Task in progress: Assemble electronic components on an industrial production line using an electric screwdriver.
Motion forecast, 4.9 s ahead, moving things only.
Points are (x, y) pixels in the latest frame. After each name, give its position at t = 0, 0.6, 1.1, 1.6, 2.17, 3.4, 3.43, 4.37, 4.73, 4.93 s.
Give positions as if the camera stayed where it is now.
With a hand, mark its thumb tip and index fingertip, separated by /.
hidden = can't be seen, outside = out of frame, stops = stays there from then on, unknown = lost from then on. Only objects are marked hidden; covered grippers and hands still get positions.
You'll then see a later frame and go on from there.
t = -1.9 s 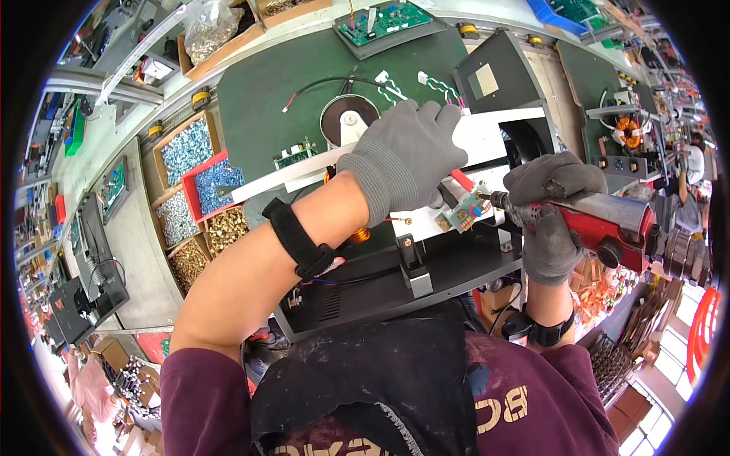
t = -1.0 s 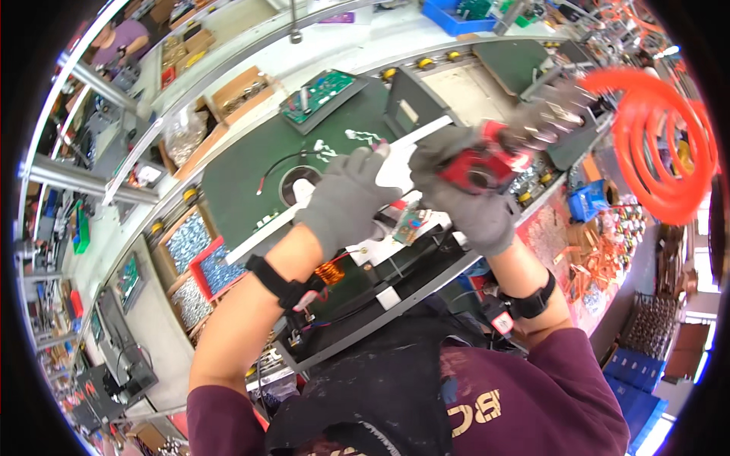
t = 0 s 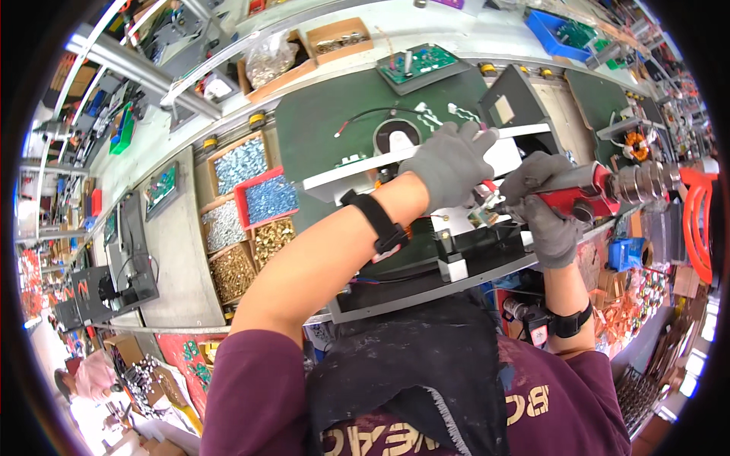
red pneumatic screwdriver: (576, 192) (619, 183) (619, 229) (631, 311) (635, 337) (637, 334) (644, 328) (660, 228) (663, 227) (670, 225)
small yellow rectangular plate: hidden hidden hidden hidden hidden (210, 268) (240, 249) (505, 172) (493, 169) (518, 162)
left hand: (467, 196)/(482, 172) (268, 210)/(264, 210) (254, 195)/(265, 188) (287, 198)/(276, 197) (251, 189)/(272, 185) (197, 288)/(202, 285) (221, 277)/(227, 270) (500, 191)/(493, 163) (482, 185)/(477, 150) (504, 161)/(509, 146)
right hand: (521, 203)/(529, 188) (569, 179)/(564, 154) (556, 229)/(572, 196) (589, 300)/(601, 259) (602, 326)/(613, 279) (612, 346)/(645, 281) (622, 340)/(651, 277) (646, 232)/(649, 214) (650, 232)/(650, 212) (653, 227)/(660, 208)

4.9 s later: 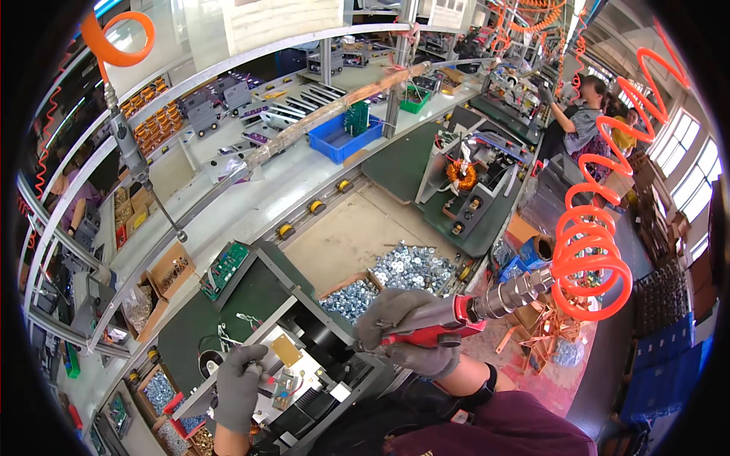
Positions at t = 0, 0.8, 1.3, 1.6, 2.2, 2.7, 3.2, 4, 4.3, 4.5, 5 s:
red pneumatic screwdriver: (431, 323) (261, 363) (275, 345) (274, 342) (290, 300) (278, 296) (477, 260) (407, 310) (360, 368) (346, 395) (308, 424)
left hand: (258, 363)/(260, 346) (251, 350)/(274, 366) (257, 340)/(278, 355) (258, 340)/(283, 355) (305, 360)/(280, 336) (305, 357)/(283, 342) (239, 360)/(244, 355) (269, 337)/(283, 346) (256, 364)/(269, 369) (249, 369)/(262, 374) (254, 369)/(281, 397)
right hand: (388, 356)/(383, 332) (259, 392)/(251, 338) (263, 360)/(264, 317) (266, 363)/(261, 318) (264, 318)/(256, 303) (255, 319)/(250, 306) (444, 254)/(452, 242) (356, 340)/(360, 309) (305, 401)/(303, 373) (293, 424)/(289, 404) (290, 438)/(281, 401)

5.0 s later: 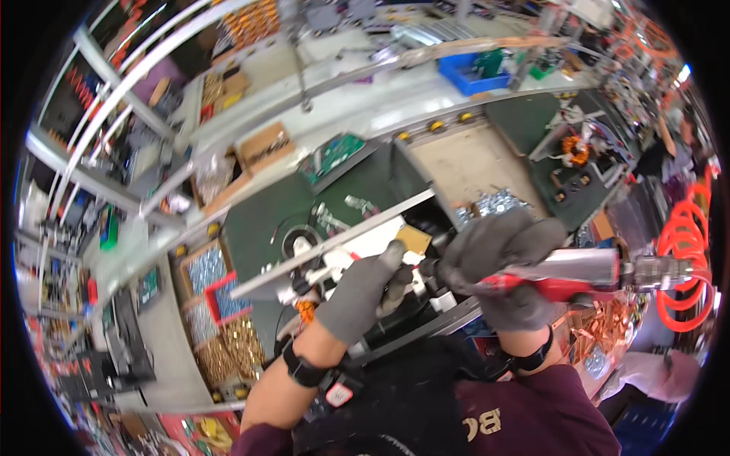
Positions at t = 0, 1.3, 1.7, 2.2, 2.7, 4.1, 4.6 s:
red pneumatic screwdriver: (553, 277) (534, 220) (500, 225) (466, 237) (455, 235) (479, 243) (473, 237)
left hand: (396, 244)/(404, 286) (407, 248)/(415, 234) (395, 250)/(409, 233) (312, 260)/(311, 243) (251, 283)/(241, 273) (374, 241)/(385, 247) (375, 245)/(392, 247)
right hand: (519, 300)/(517, 253) (546, 225)/(535, 190) (471, 235)/(473, 204) (428, 250)/(431, 217) (425, 245)/(427, 212) (488, 248)/(474, 203) (477, 261)/(471, 203)

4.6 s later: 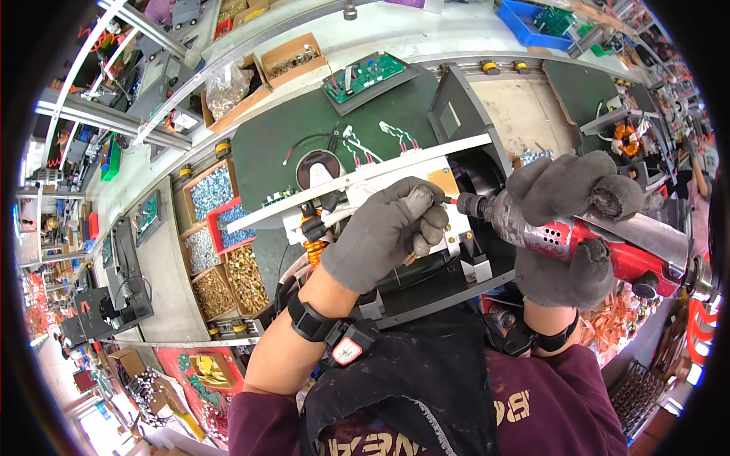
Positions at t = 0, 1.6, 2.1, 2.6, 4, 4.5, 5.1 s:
red pneumatic screwdriver: (599, 242) (565, 188) (574, 204) (571, 203) (500, 131) (558, 188) (572, 245)
left hand: (423, 191)/(442, 197) (418, 177)/(434, 183) (413, 172)/(431, 187) (409, 171)/(424, 187) (380, 187)/(397, 187) (388, 185)/(404, 200) (413, 179)/(426, 214)
right hand: (594, 275)/(609, 193) (568, 200)/(557, 140) (576, 229)/(577, 161) (577, 220)/(576, 156) (440, 140)/(448, 121) (529, 182)/(522, 110) (560, 255)/(560, 171)

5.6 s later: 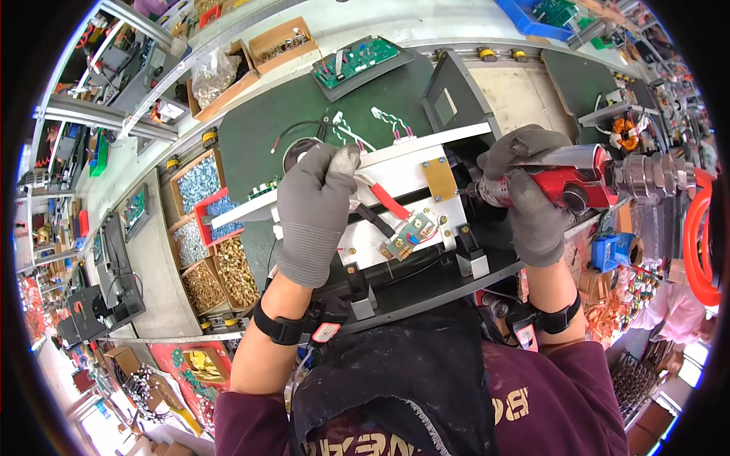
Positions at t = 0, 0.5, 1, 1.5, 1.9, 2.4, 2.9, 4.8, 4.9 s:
red pneumatic screwdriver: (565, 182) (540, 184) (554, 141) (526, 145) (514, 113) (650, 242) (560, 276) (496, 322) (496, 322)
red wire with white connector: (317, 257) (317, 257) (317, 257) (317, 257) (317, 257) (317, 257) (317, 257) (169, 267) (180, 288)
left hand: (350, 149)/(351, 164) (277, 132)/(288, 138) (282, 136)/(290, 141) (288, 138)/(294, 144) (291, 143)/(296, 147) (346, 180)/(349, 152) (322, 205)/(322, 162) (104, 273)/(116, 255) (126, 268)/(140, 247)
right hand: (514, 172)/(519, 140) (484, 178)/(503, 165) (503, 131)/(511, 104) (461, 149)/(469, 125) (464, 119)/(469, 93) (627, 220)/(633, 200) (548, 281)/(560, 275) (416, 262)/(416, 254) (413, 263)/(411, 255)

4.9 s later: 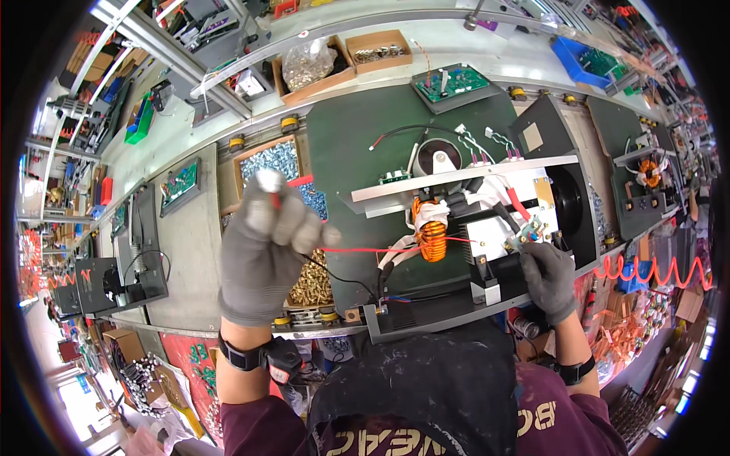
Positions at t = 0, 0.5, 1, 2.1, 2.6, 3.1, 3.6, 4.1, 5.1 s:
red wire with white connector: (348, 250) (409, 279) (435, 280) (438, 275) (436, 275) (422, 288) (418, 285) (391, 240) (391, 240)
green circuit board on a dark panel: (454, 85) (454, 85) (454, 85) (454, 85) (454, 85) (454, 85) (454, 85) (455, 86) (457, 103)
left hand: (256, 213)/(291, 189) (385, 199)/(394, 202) (389, 196)/(399, 192) (392, 195)/(401, 193) (404, 197)/(414, 202) (390, 194)/(401, 201) (392, 206)/(398, 206) (315, 262)/(318, 257) (397, 250)/(388, 250)
right hand: (529, 257)/(528, 249) (452, 203)/(451, 182) (408, 209)/(398, 179) (420, 209)/(406, 179) (422, 212)/(408, 181) (421, 212)/(407, 184) (388, 185)/(386, 184) (470, 120)/(459, 111) (432, 136)/(428, 125)

